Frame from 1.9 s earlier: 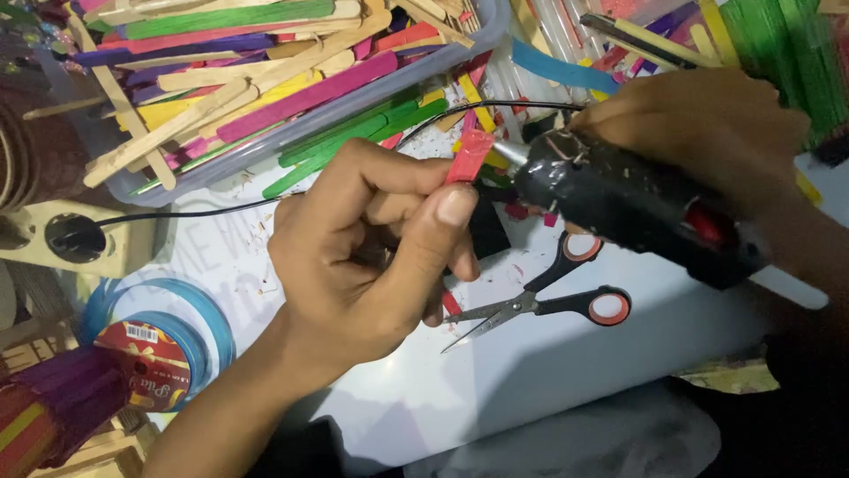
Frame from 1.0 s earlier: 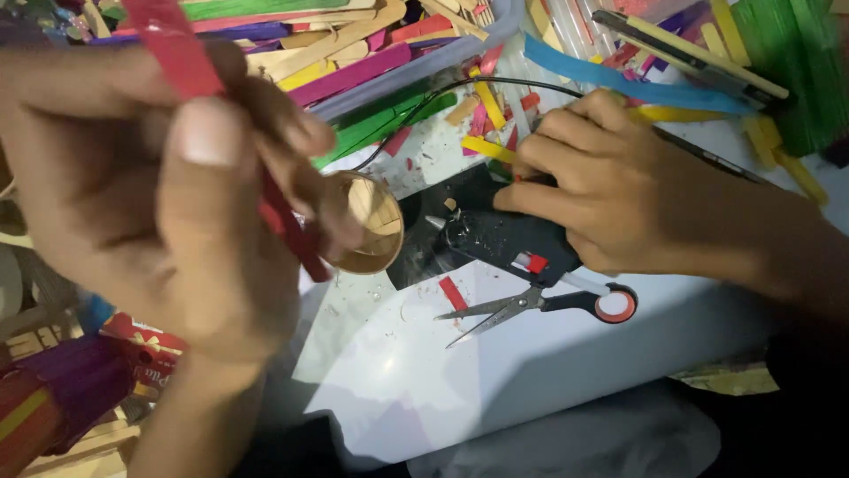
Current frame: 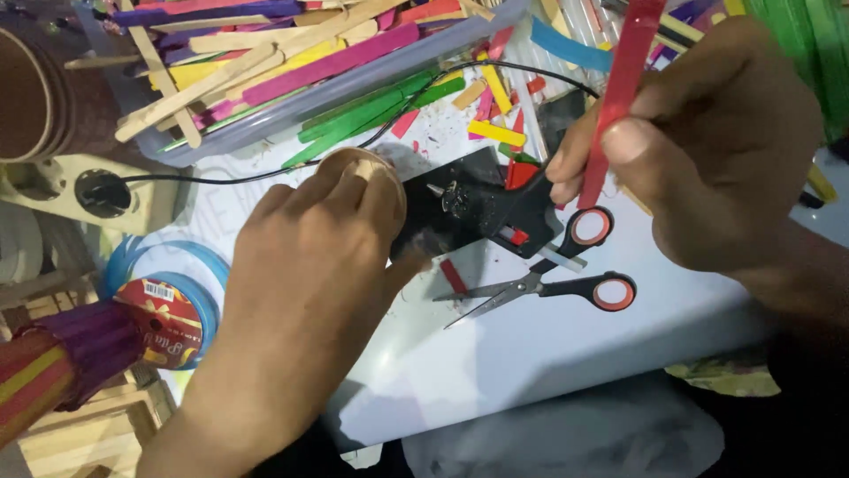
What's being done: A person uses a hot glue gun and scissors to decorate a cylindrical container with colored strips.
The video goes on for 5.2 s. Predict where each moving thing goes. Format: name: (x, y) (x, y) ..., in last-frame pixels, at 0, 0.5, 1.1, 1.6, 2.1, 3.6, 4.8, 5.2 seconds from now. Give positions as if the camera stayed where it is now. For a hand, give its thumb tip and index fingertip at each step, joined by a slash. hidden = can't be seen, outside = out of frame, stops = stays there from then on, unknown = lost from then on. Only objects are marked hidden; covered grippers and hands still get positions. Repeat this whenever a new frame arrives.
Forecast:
red craft stick: (618, 100) (679, 124) (582, 178) (572, 174) (571, 176) (577, 197) (564, 186) (544, 175)
short red lettered paper cup: (365, 193) (444, 171) (476, 115) (442, 138) (459, 126) (460, 138) (472, 138) (480, 116)
left hand: (427, 256)/(377, 217) (442, 256)/(395, 258) (468, 195)/(430, 134) (473, 203)/(447, 175) (490, 208)/(454, 175) (482, 210)/(454, 197) (512, 211)/(470, 202) (525, 198)/(494, 178)
right hand: (615, 129)/(644, 104) (651, 169)/(711, 144) (587, 195)/(589, 152) (592, 191)/(569, 157) (589, 182)/(561, 177) (560, 209)/(532, 201) (526, 202)/(533, 158) (532, 180)/(540, 158)

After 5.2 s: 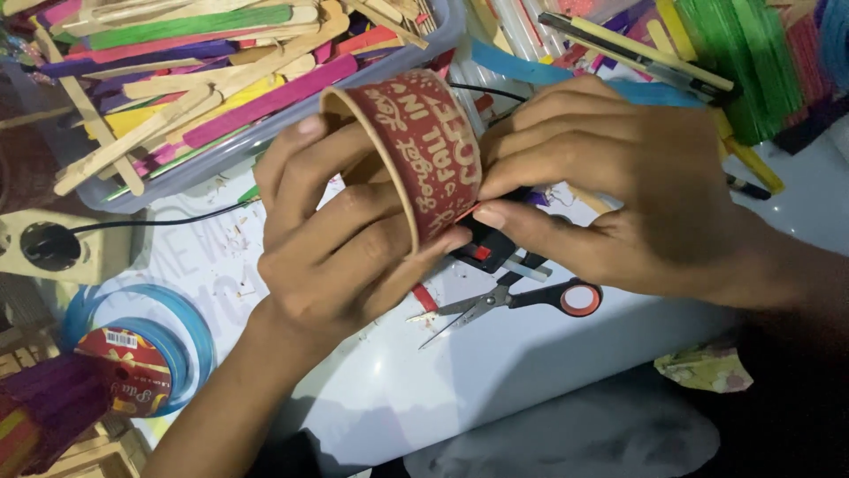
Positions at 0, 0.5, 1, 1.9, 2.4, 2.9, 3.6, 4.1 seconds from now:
red craft stick: (484, 204) (478, 210) (476, 191) (511, 216) (504, 197) (466, 199) (459, 189) (457, 192)
short red lettered paper cup: (409, 157) (411, 146) (379, 136) (408, 177) (405, 150) (417, 158) (393, 153) (390, 163)
left hand: (467, 229)/(437, 210) (446, 216)/(414, 205) (427, 203)/(401, 184) (448, 237)/(418, 209) (430, 223)/(411, 191) (441, 233)/(426, 195) (433, 207)/(429, 181) (431, 217)/(424, 204)
right hand: (474, 210)/(479, 187) (469, 222)/(464, 192) (470, 225)/(485, 172) (472, 221)/(475, 188) (468, 222)/(473, 170) (472, 202)/(473, 179) (470, 195)/(457, 167) (464, 214)/(457, 169)

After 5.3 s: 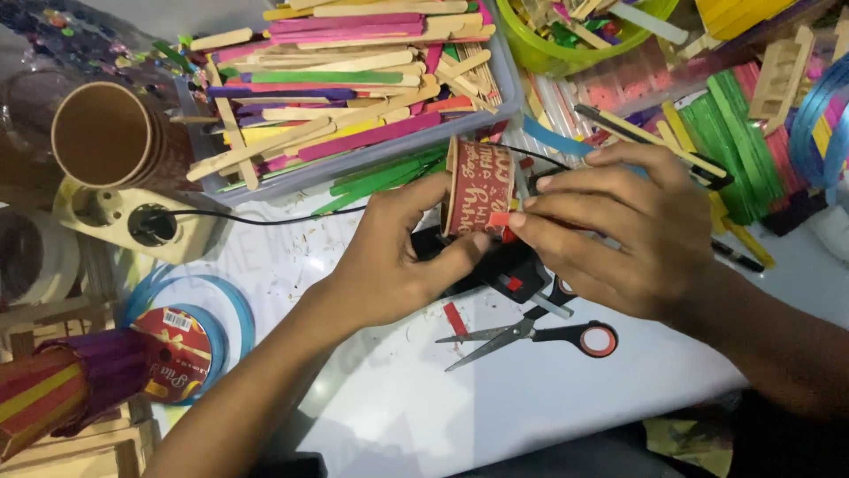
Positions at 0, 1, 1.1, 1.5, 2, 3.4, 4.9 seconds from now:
red craft stick: (507, 219) (513, 213) (507, 213) (516, 203) (521, 201) (537, 194) (541, 178)
short red lettered paper cup: (479, 189) (472, 176) (472, 178) (472, 175) (478, 174) (485, 168) (471, 192)
left hand: (483, 234)/(496, 205) (490, 212)/(497, 200) (499, 221)/(493, 214) (484, 214)/(489, 197) (497, 221)/(493, 198) (365, 159)/(383, 172) (505, 277)/(467, 211)
right hand: (521, 232)/(519, 227) (542, 221)/(520, 210) (530, 222)/(521, 214) (540, 194)/(526, 197) (542, 205)/(529, 206) (547, 186)/(553, 189) (552, 173)/(562, 187)

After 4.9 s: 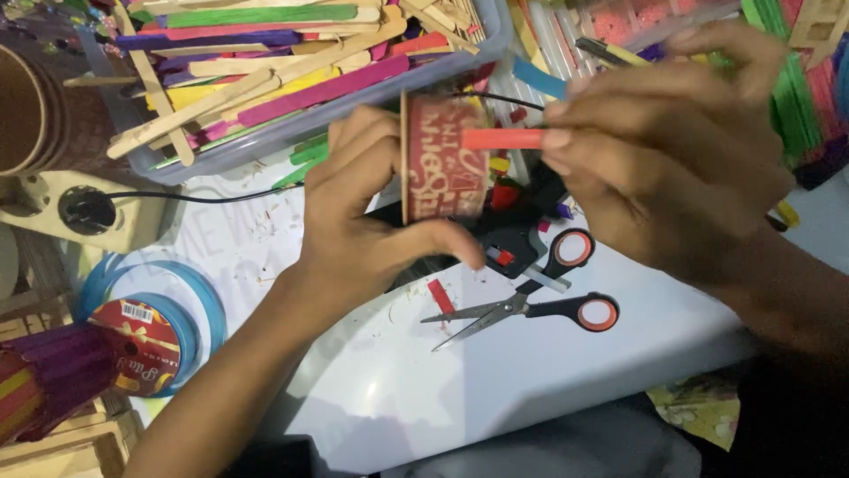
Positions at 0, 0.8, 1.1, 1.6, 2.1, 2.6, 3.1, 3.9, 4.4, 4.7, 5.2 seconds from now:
red craft stick: (531, 138) (575, 158) (565, 155) (493, 100) (461, 89) (479, 144) (389, 100) (401, 138) (342, 115) (420, 113) (544, 130)
short red lettered paper cup: (444, 159) (446, 181) (447, 179) (332, 72) (318, 116) (350, 205) (282, 167) (278, 176) (251, 175) (299, 181) (353, 168)
black and orange scissors: (527, 304) (527, 304) (527, 304) (527, 304) (527, 304) (527, 304) (527, 304) (538, 303) (596, 358) (527, 226) (493, 228)
left hand: (487, 263)/(441, 182) (505, 284)/(404, 238) (507, 271)/(409, 239) (337, 121)/(306, 117) (320, 184)/(296, 151) (374, 253)/(332, 240) (347, 202)/(295, 216) (322, 210)/(280, 201) (286, 208)/(282, 196) (305, 227)/(315, 187) (394, 241)/(391, 236)
right hand: (544, 132)/(556, 149) (511, 268)/(493, 246) (508, 261)/(507, 245) (544, 181)/(563, 200) (615, 120)/(590, 114) (680, 125)/(720, 117) (663, 174)/(692, 150) (606, 316)/(592, 295) (688, 343)/(639, 337) (596, 281)/(554, 192) (531, 283)/(504, 199)

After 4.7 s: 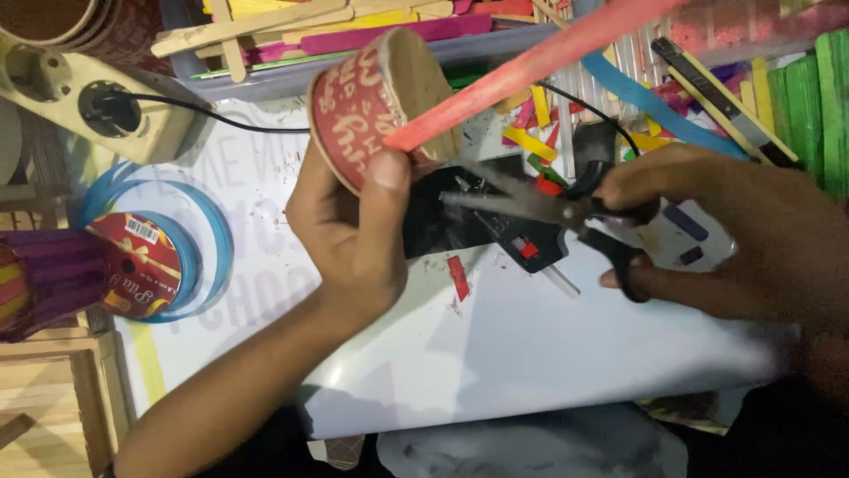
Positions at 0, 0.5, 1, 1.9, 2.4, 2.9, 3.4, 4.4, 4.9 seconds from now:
red craft stick: (531, 66) (644, 114) (650, 175) (650, 201) (657, 226) (656, 226) (658, 221) hidden hidden
short red lettered paper cup: (382, 113) (428, 115) (457, 154) (456, 156) (466, 165) (467, 159) (470, 164) (455, 150) (454, 137)
black and orange scissors: (577, 215) (543, 210) (537, 221) (543, 231) (543, 238) (543, 233) (541, 234) (675, 136) (656, 154)
left hand: (382, 162)/(391, 125) (455, 200)/(447, 196) (483, 225)/(476, 215) (480, 236)/(474, 229) (490, 242)/(481, 232) (487, 239)/(476, 231) (495, 238)/(483, 233) (487, 212)/(462, 203) (492, 211)/(425, 158)
right hand: (623, 284)/(604, 188) (555, 275)/(557, 184) (566, 237)/(565, 217) (570, 214)/(591, 250) (546, 256)/(562, 230) (557, 253)/(569, 229) (564, 252)/(564, 218) (599, 221)/(674, 101) (599, 242)/(670, 127)

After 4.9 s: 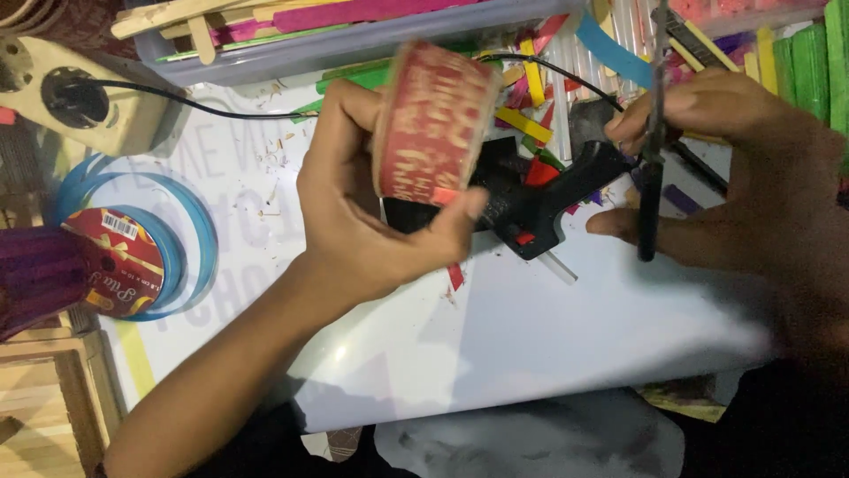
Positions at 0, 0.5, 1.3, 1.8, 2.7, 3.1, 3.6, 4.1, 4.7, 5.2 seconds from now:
black hot glue gun: (537, 206) (537, 206) (537, 206) (537, 206) (537, 206) (537, 206) (537, 206) (537, 206) (521, 218) (554, 187)
short red lettered paper cup: (435, 126) (531, 219) (542, 193) (402, 78) (387, 66) (382, 60) (382, 66) (368, 73) (337, 133) (247, 143)
black and orange scissors: (654, 139) (601, 180) (616, 147) (675, 187) (486, 325) stops
black rectangular sheet: (458, 199) (458, 199) (458, 199) (458, 199) (458, 199) (458, 199) (458, 199) (458, 199) (452, 208) (408, 214)
small dark sandpaper piece: (590, 122) (590, 122) (590, 122) (590, 122) (590, 122) (590, 122) (591, 140) (600, 82) (491, 129) (530, 99)
left hand: (478, 205)/(405, 150) (538, 290)/(529, 171) (542, 269)/(524, 181) (351, 126)/(289, 58) (430, 122)/(430, 125) (419, 103)/(422, 111) (404, 103)/(418, 112) (400, 103)/(411, 113) (422, 208)/(385, 192) (350, 220)/(318, 193)
right hand: (594, 232)/(669, 109) (584, 276)/(615, 149) (590, 244)/(642, 136) (627, 250)/(673, 106) (529, 247)/(524, 160) (594, 115)/(574, 93) (604, 105)/(599, 102) (674, 71)/(638, 66) (493, 243)/(506, 140) (530, 196)/(543, 100)

